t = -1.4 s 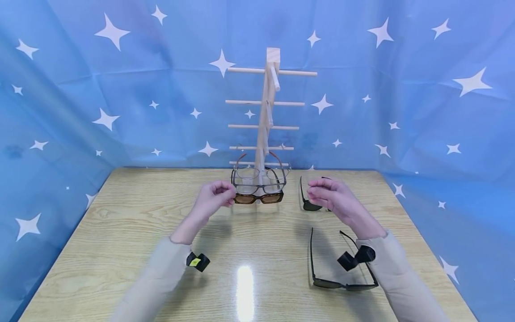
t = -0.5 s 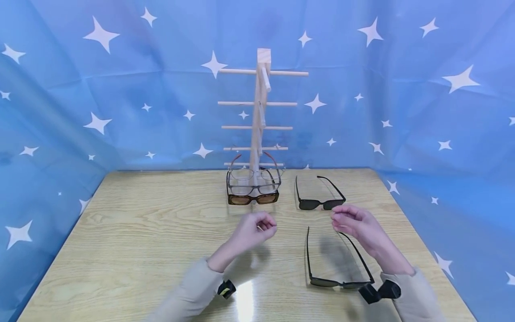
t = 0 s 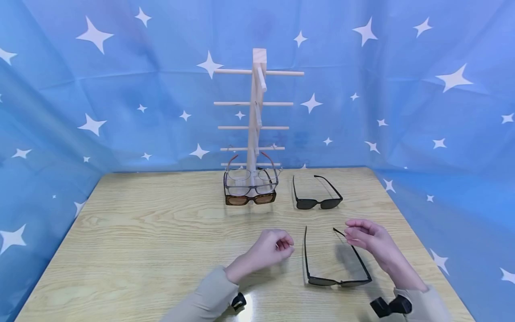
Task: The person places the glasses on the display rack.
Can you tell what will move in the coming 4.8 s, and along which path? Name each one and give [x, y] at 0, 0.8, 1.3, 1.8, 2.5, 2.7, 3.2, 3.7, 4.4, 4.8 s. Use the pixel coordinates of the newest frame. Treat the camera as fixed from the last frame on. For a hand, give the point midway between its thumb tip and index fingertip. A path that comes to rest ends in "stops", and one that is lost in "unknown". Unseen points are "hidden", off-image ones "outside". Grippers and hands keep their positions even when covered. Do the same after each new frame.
black sunglasses: [340, 283] [340, 283] [341, 283] [342, 284] [336, 264] [333, 259] [323, 247] [320, 240] [317, 229] [311, 220]
left hand: [299, 250] [312, 265] [314, 267] [317, 269] [311, 245] [307, 239] [298, 226] [293, 218] [288, 207] [280, 198]
right hand: [353, 229] [365, 251] [364, 262] [366, 262] [363, 243] [361, 237] [353, 223] [351, 216] [348, 202] [341, 190]

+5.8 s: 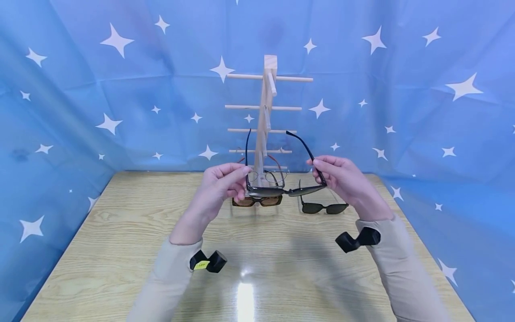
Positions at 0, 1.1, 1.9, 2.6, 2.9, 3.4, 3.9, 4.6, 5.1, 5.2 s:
black sunglasses: [286, 191] [268, 155] stops
left hand: [256, 171] [239, 141] [236, 137] [235, 141] [234, 148] [239, 166] [250, 182] [274, 198] [289, 210] [294, 213]
right hand: [316, 164] [298, 133] [296, 134] [299, 135] [303, 140] [308, 152] [313, 163] [322, 176] [332, 184] [335, 186]

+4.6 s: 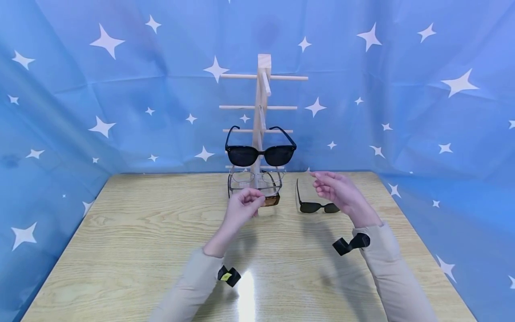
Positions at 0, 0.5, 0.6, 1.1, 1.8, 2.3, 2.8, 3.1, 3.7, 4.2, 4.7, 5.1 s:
black sunglasses: [322, 207] [322, 207] [322, 207] [322, 207] [322, 207] [323, 206] [324, 206] [328, 208] [346, 214] [360, 213] [367, 209] [369, 202]
left hand: [270, 198] [287, 211] [291, 213] [310, 218] [311, 201] [307, 198] [308, 199] [310, 198] [323, 197] [334, 191] [341, 184] [341, 174]
right hand: [319, 175] [330, 183] [332, 185] [346, 187] [355, 188] [350, 192] [352, 196] [359, 198] [381, 204] [401, 204] [412, 198] [417, 191]

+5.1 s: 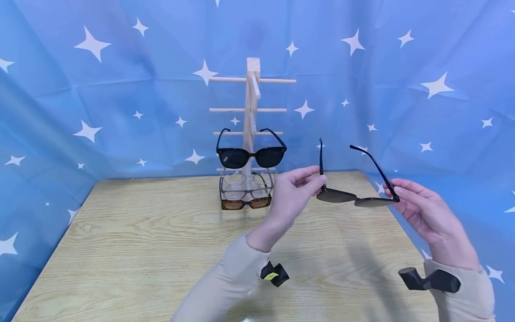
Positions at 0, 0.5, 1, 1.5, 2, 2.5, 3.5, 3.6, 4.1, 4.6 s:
black sunglasses: [356, 199] [344, 187] [316, 174] [287, 158] [269, 142] [256, 130] stops
left hand: [330, 173] [314, 161] [283, 148] [251, 135] [231, 122] [223, 110] [220, 109] [220, 109] [218, 113] [204, 137]
right hand: [401, 188] [390, 173] [363, 156] [330, 138] [307, 122] [295, 110] [291, 109] [291, 110] [295, 113] [310, 143]

